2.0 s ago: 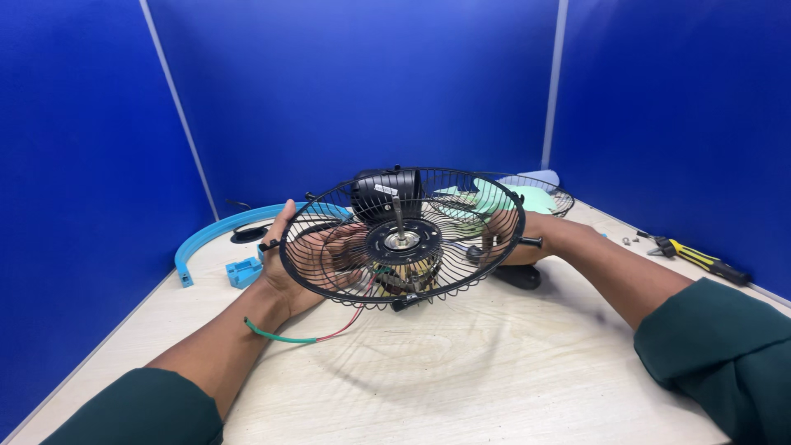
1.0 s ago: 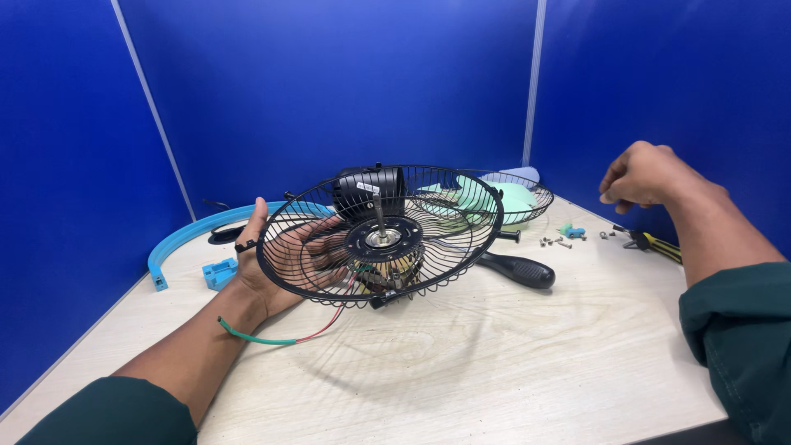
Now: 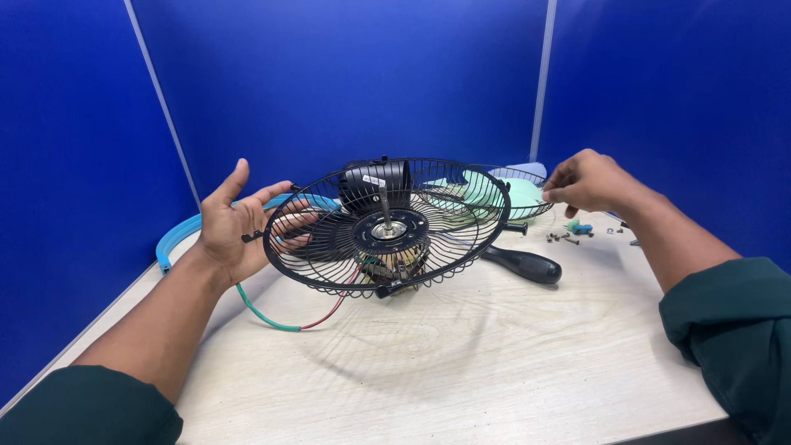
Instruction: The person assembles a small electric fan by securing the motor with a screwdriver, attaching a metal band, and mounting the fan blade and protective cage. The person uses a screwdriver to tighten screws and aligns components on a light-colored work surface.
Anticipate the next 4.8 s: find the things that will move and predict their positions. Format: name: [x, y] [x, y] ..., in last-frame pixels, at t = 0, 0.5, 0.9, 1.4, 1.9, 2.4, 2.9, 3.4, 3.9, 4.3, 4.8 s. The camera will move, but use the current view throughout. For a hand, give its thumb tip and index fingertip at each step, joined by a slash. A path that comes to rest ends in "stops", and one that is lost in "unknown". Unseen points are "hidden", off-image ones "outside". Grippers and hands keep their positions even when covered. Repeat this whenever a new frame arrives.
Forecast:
black-handled screwdriver: [494, 255] [494, 255] [515, 241] [525, 132] [570, 150] [535, 199] [530, 191] stops
left hand: [239, 164]/[295, 185] [238, 166]/[259, 161] [219, 156]/[242, 156] [295, 109]/[306, 116] [352, 230]/[370, 203] [284, 209]/[281, 202] [279, 204]/[279, 214] [279, 205]/[277, 212] [277, 213]/[275, 222] stops
right hand: [546, 198]/[548, 196] [492, 240]/[488, 229] [487, 219]/[494, 215] [536, 108]/[533, 109] [557, 121]/[555, 123] [486, 188]/[504, 205] [483, 175]/[494, 185] [483, 174]/[492, 185] [479, 174]/[489, 187] stops

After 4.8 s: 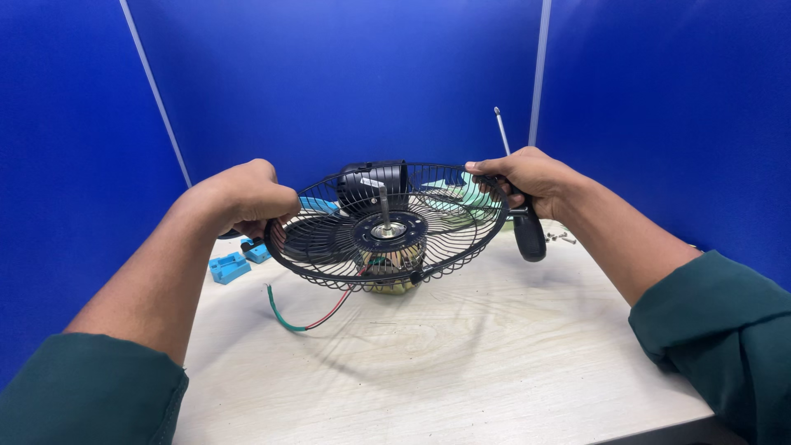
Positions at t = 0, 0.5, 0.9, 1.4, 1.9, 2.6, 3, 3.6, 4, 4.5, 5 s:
black-handled screwdriver: [519, 192] [525, 189] [533, 127] [449, 130] [443, 125] [423, 131] [429, 116] [432, 141] stops
small metal screw: hidden hidden hidden [401, 155] [392, 157] [380, 167] [354, 159] [346, 161] stops
left hand: [280, 215]/[273, 223] [283, 218]/[274, 228] [286, 173]/[274, 171] [381, 176]/[382, 157] [384, 165]/[386, 160] [375, 169]/[376, 164] [348, 159]/[353, 156] [336, 158]/[345, 159] stops
right hand: [471, 169]/[480, 185] [477, 166]/[484, 178] [480, 128]/[483, 121] [407, 162]/[408, 154] [393, 164]/[396, 150] [412, 164]/[398, 153] [432, 144]/[405, 120] [449, 156]/[434, 133] stops

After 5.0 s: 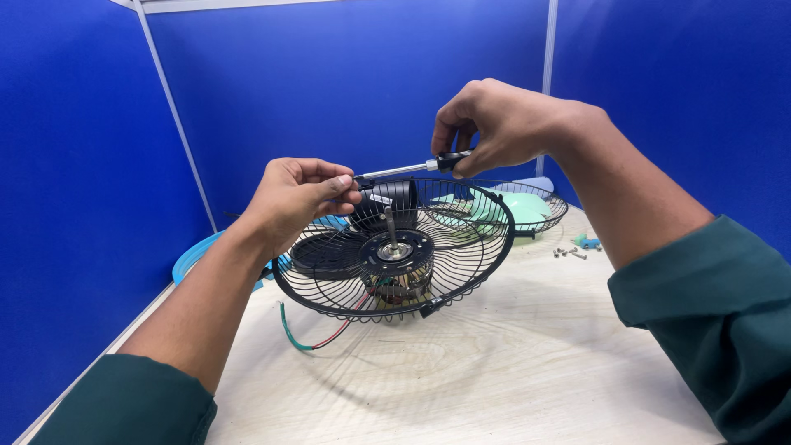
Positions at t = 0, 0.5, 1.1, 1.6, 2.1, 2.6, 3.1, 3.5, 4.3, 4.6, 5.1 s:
black-handled screwdriver: [445, 161] [446, 162] [440, 167] [443, 175] [431, 148] [430, 152] [419, 135] [408, 133] [388, 143] [387, 146] [385, 152]
small metal screw: [353, 179] [357, 180] [356, 186] [353, 196] [363, 217] [370, 218] [366, 207] [360, 212] [363, 233] [366, 237] [367, 240]
left hand: [343, 177]/[351, 178] [349, 180]/[352, 178] [352, 186]/[354, 187] [357, 197]/[358, 196] [361, 225]/[364, 215] [366, 224]/[363, 207] [303, 222]/[298, 223] [296, 217]/[293, 221] [286, 217]/[290, 221] stops
right hand: [459, 174]/[441, 154] [461, 172]/[442, 156] [453, 174]/[448, 163] [474, 189]/[444, 166] [457, 136]/[449, 113] [457, 137]/[450, 114] [437, 104]/[446, 59] [419, 97]/[433, 54] [384, 105]/[389, 44] [378, 109]/[383, 44] [376, 118]/[378, 48]

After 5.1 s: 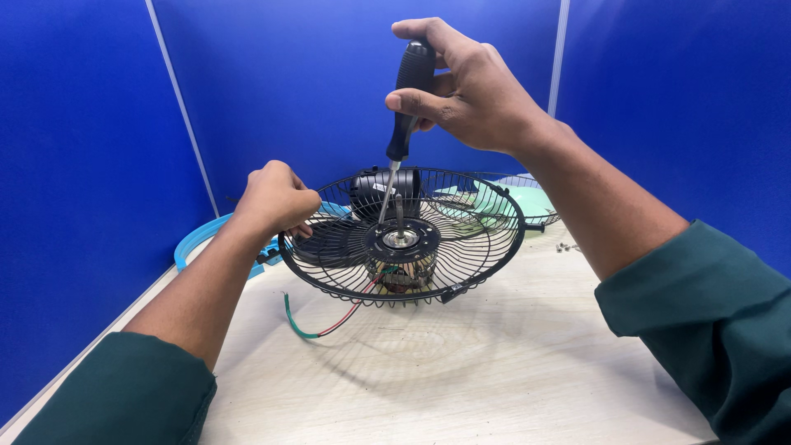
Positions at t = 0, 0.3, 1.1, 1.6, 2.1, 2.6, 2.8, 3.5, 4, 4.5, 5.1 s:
black-handled screwdriver: [400, 137] [396, 138] [383, 130] [374, 127] [373, 134] [370, 128] [371, 125] [375, 111] [380, 109] [376, 113] [378, 117]
small metal screw: [379, 226] [377, 227] [374, 225] [373, 220] [361, 227] [354, 220] [351, 218] [345, 200] stops
left hand: [300, 202]/[303, 205] [299, 203]/[302, 206] [300, 200]/[305, 204] [301, 195]/[306, 198] [302, 195]/[307, 200] [306, 201]/[304, 194] [305, 195]/[303, 177] [348, 214]/[348, 195] [344, 211]/[348, 181] [344, 206]/[347, 174] [345, 208]/[345, 175]
right hand: [393, 102]/[397, 29] [383, 105]/[393, 38] [363, 82]/[372, 39] [355, 59]/[363, 55] [352, 83]/[374, 77] [357, 64]/[376, 69] [359, 60]/[379, 67] [373, 44]/[393, 54] [377, 41]/[395, 51] [366, 46]/[396, 56] [379, 65]/[400, 62]

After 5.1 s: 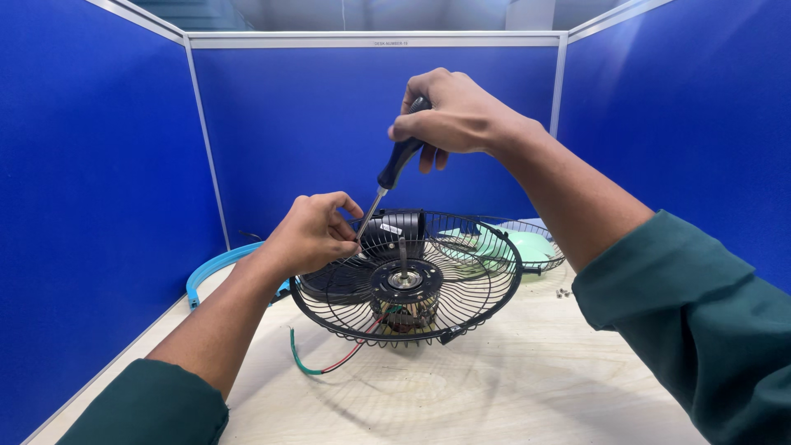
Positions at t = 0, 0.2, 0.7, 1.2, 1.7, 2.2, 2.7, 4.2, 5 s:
black-handled screwdriver: [392, 171] [393, 167] [403, 173] [406, 178] [404, 182] [403, 183] [403, 183] [391, 182] [391, 182]
small metal screw: [356, 244] [359, 242] [378, 253] [386, 261] stops
left hand: [356, 250]/[358, 219] [358, 249]/[359, 220] [351, 228]/[339, 208] [329, 236]/[313, 244] [325, 233]/[312, 248] [326, 233]/[314, 250] [327, 232]/[315, 247] [328, 233]/[315, 244] [329, 234]/[315, 240]
right hand: [396, 127]/[414, 125] [388, 123]/[411, 121] [391, 120]/[420, 127] [390, 127]/[419, 132] [389, 132]/[418, 137] [387, 132]/[416, 139] [386, 133]/[415, 138] [367, 141]/[403, 135] [362, 129]/[396, 130]

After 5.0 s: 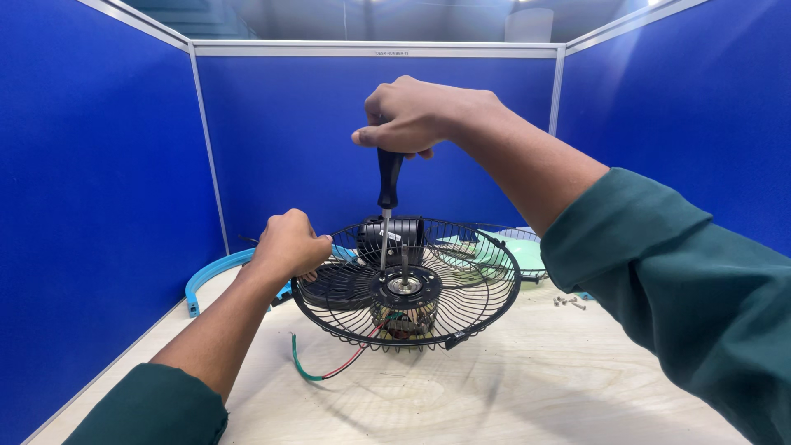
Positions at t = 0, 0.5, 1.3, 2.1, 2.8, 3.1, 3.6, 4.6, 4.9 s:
black-handled screwdriver: [388, 190] [382, 192] [382, 192] [379, 195] stops
right hand: [360, 138]/[393, 139] [362, 155]/[377, 141] [353, 150]/[383, 135] [347, 156]/[378, 142] [349, 158]/[382, 145] [344, 163]/[380, 150] [363, 162]/[365, 153] [345, 158]/[386, 149] [343, 154]/[383, 153]

